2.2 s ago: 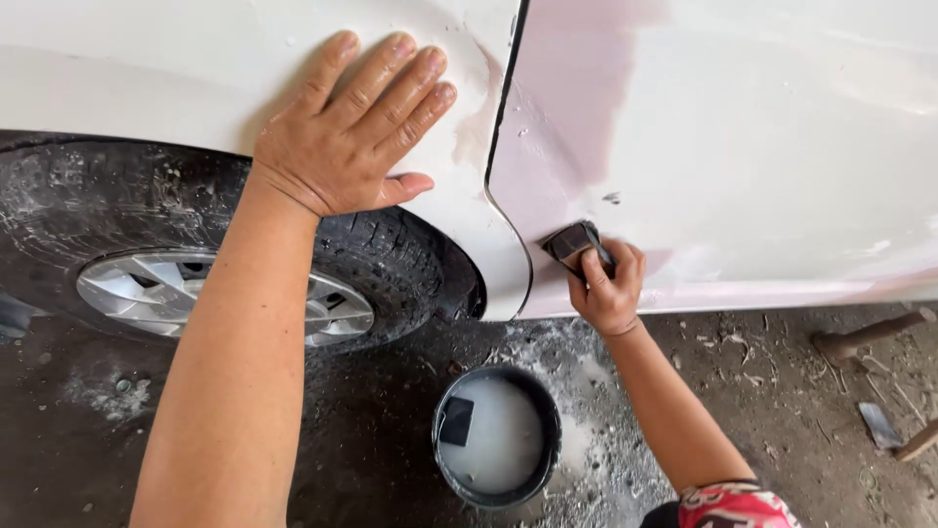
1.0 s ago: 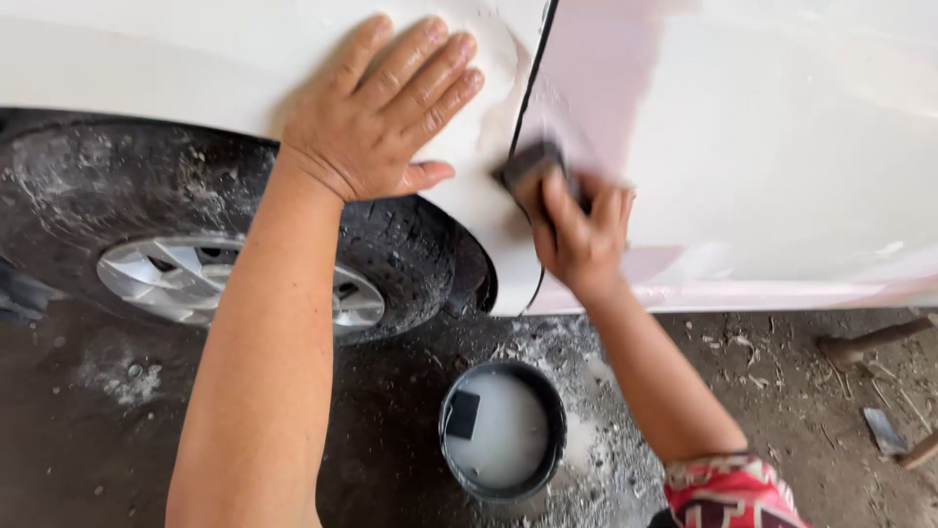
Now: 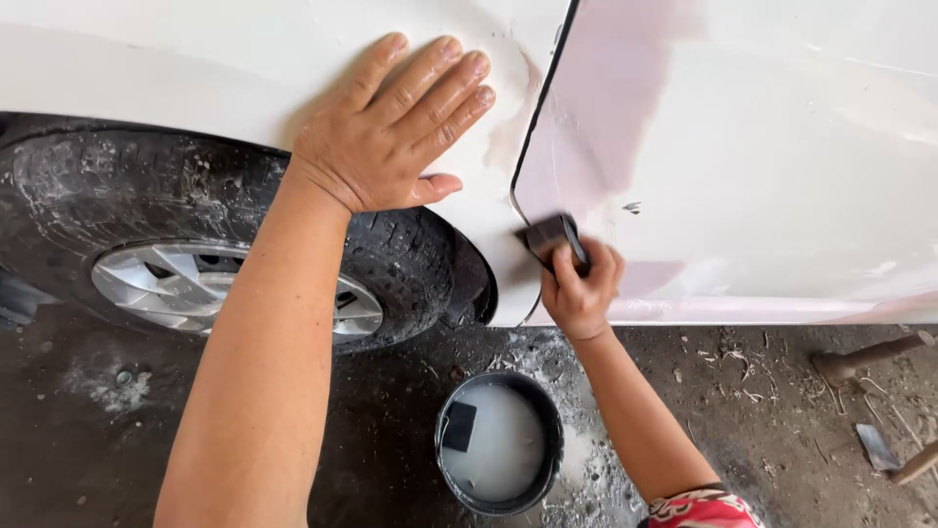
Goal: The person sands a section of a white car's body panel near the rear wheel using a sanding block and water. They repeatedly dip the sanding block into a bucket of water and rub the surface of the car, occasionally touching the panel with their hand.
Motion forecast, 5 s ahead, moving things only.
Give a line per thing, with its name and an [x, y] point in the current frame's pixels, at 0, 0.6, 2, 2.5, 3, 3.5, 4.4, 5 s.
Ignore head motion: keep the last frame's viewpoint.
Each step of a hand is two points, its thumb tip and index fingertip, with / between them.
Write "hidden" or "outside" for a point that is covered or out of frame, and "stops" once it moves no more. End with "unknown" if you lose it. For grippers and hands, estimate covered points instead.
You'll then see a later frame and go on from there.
long wooden sanding block: [558, 245] [553, 226] [532, 162] [534, 120] [554, 160] [580, 216] [513, 489] [518, 480]
gray sandpaper sheet: [550, 235] [544, 213] [522, 143] [523, 82] [545, 133] [570, 196] [522, 459] [524, 457]
left hand: [461, 181]/[482, 86] [467, 178]/[485, 84] [463, 186]/[489, 81] [460, 181]/[472, 77] [456, 181]/[473, 75] [450, 175]/[470, 73] [480, 167]/[503, 70] [538, 181]/[565, 92]
right hand: [552, 250]/[555, 229] [546, 238]/[550, 218] [531, 205]/[541, 161] [532, 169]/[544, 117] [555, 196]/[565, 153] [575, 231]/[589, 202] [517, 466]/[523, 450] [521, 474]/[522, 456]

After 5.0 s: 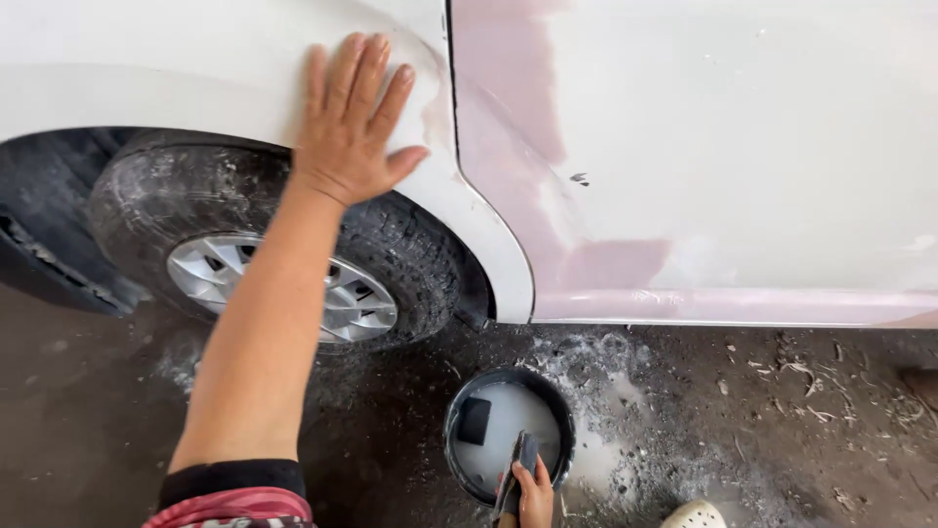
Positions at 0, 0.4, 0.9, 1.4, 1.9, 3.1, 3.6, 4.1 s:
long wooden sanding block: [517, 474] [552, 440] [621, 414] [634, 409] [618, 420] [616, 423] [570, 466] [548, 468]
gray sandpaper sheet: [525, 452] [559, 398] [620, 360] [633, 373] [613, 374] [610, 382] [565, 452] [550, 460]
left hand: [426, 153]/[409, 68] [534, 152]/[508, 74] [547, 313]/[573, 279] [535, 477]/[523, 493] [560, 86]/[580, 69] [530, 192]/[508, 125] [538, 471]/[536, 457] [535, 485]/[527, 475]
right hand: [519, 468]/[525, 451] [553, 409]/[572, 385] [622, 387]/[629, 352] [628, 394]/[646, 360] [608, 392]/[621, 353] [604, 404]/[621, 362] [568, 466]/[565, 450] [538, 452]/[536, 451]

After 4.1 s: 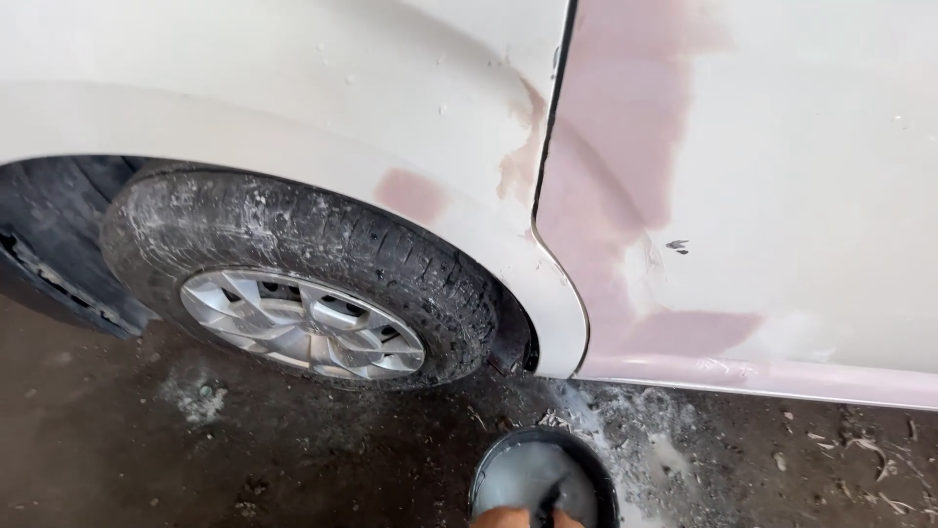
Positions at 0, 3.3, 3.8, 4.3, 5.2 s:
long wooden sanding block: [548, 506] [495, 279] [464, 217] [476, 218] [486, 273]
gray sandpaper sheet: [551, 497] [540, 248] [527, 169] [534, 175] [543, 238]
right hand: [540, 488]/[536, 485] [564, 281]/[561, 243] [552, 250]/[549, 201] [548, 259]/[548, 213] [562, 280]/[567, 239]

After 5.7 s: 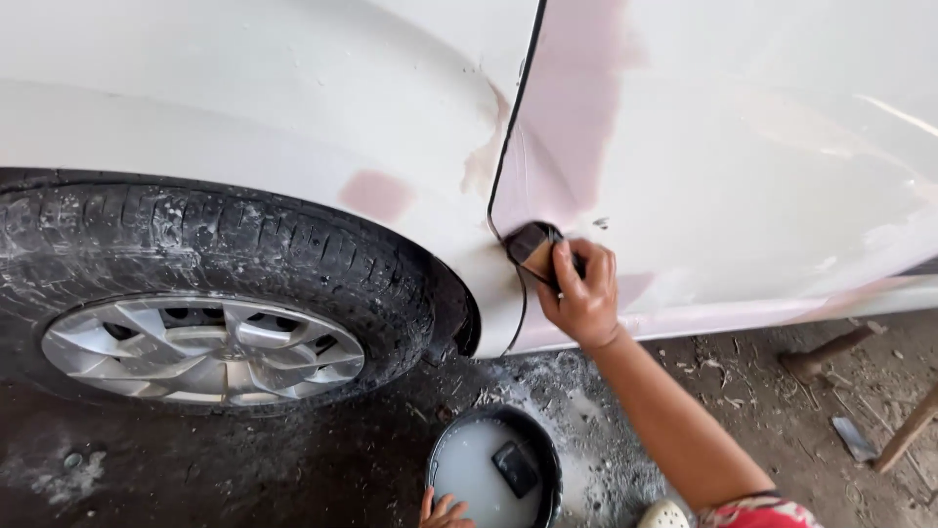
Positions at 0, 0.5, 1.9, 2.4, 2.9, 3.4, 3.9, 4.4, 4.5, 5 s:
long wooden sanding block: [542, 255] [541, 230] [503, 468] stops
small black rubber sanding block: [516, 468] [516, 468] [516, 419] [526, 436] [533, 438] [537, 451] [532, 455] [514, 459] [526, 445] [539, 405]
gray sandpaper sheet: [531, 241] [535, 210] [449, 384] [489, 409] [514, 410] [534, 460] [527, 468] [511, 454] [527, 441] [536, 402]
left hand: [476, 527]/[474, 520] [476, 526]/[474, 520] [451, 404]/[444, 391] [482, 423]/[482, 407] [510, 440]/[518, 413] [527, 458]/[536, 439] [526, 457]/[532, 438] [496, 463]/[490, 462] [487, 477]/[479, 482] [479, 492]/[470, 477]
right hand: [541, 266]/[554, 228] [548, 246]/[560, 205] [511, 426]/[520, 409] [520, 442]/[525, 431] [537, 450]/[547, 410] [550, 466]/[532, 436] [532, 493]/[528, 425] [515, 474]/[521, 439] [522, 456]/[529, 449] [534, 419]/[544, 384]

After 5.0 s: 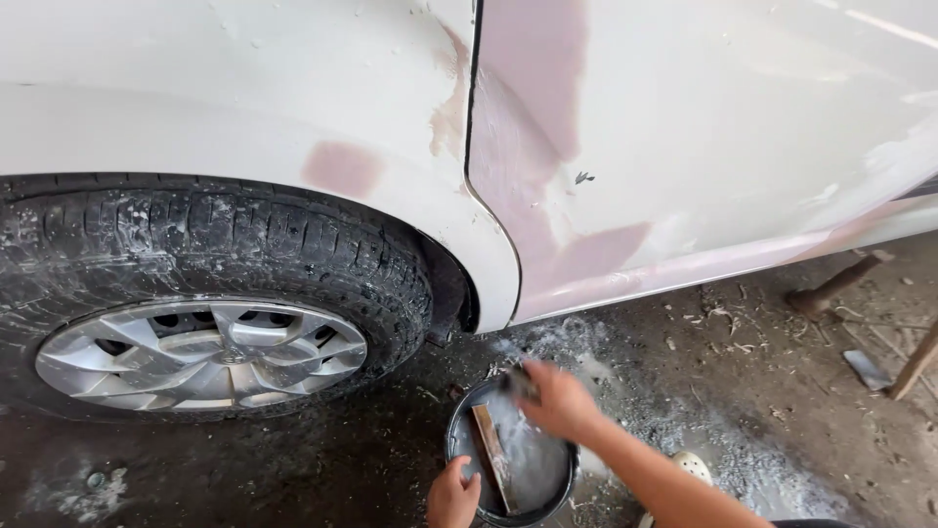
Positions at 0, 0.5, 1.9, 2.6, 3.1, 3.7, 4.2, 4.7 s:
small black rubber sanding block: [522, 384] [535, 212] [514, 151] [528, 208] [503, 153] [526, 194] [522, 184] [478, 141]
gray sandpaper sheet: [520, 381] [540, 218] [517, 164] [528, 198] [513, 168] [530, 184] [531, 197] [483, 160]
right hand: [518, 399]/[527, 362] [524, 221]/[544, 178] [533, 178]/[512, 125] [534, 217]/[527, 169] [515, 177]/[506, 119] [537, 209]/[533, 163] [528, 203]/[524, 155] [486, 170]/[480, 107]

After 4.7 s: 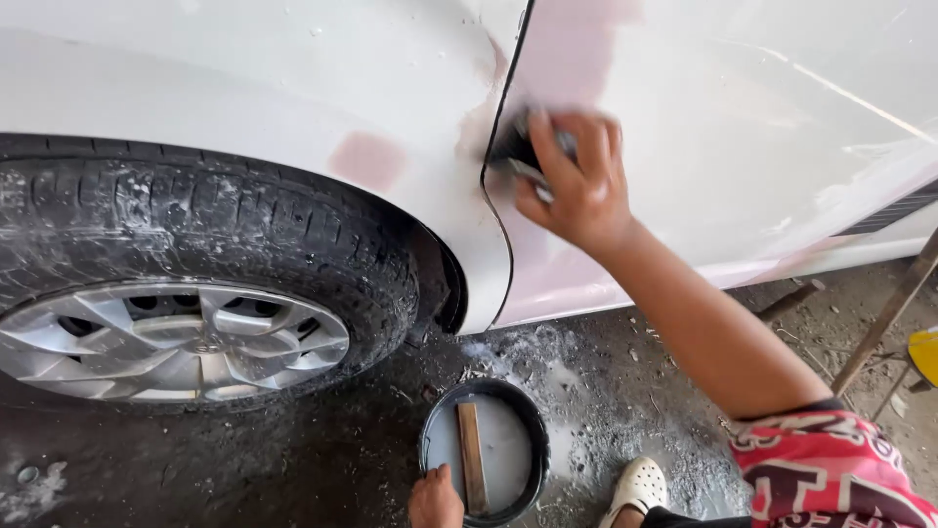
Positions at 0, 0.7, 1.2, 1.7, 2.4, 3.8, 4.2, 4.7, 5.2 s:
small black rubber sanding block: [526, 148] [539, 220] [481, 472] [478, 453] [484, 448] [539, 184] [539, 159] [519, 146] [559, 180]
gray sandpaper sheet: [529, 166] [545, 227] [479, 462] [474, 443] [480, 435] [550, 189] [550, 167] [527, 151] [569, 193]
right hand: [527, 175]/[537, 116] [537, 247]/[551, 199] [482, 460]/[481, 468] [474, 443]/[479, 462] [483, 428]/[478, 439] [597, 256]/[611, 232] [604, 231]/[637, 209] stops

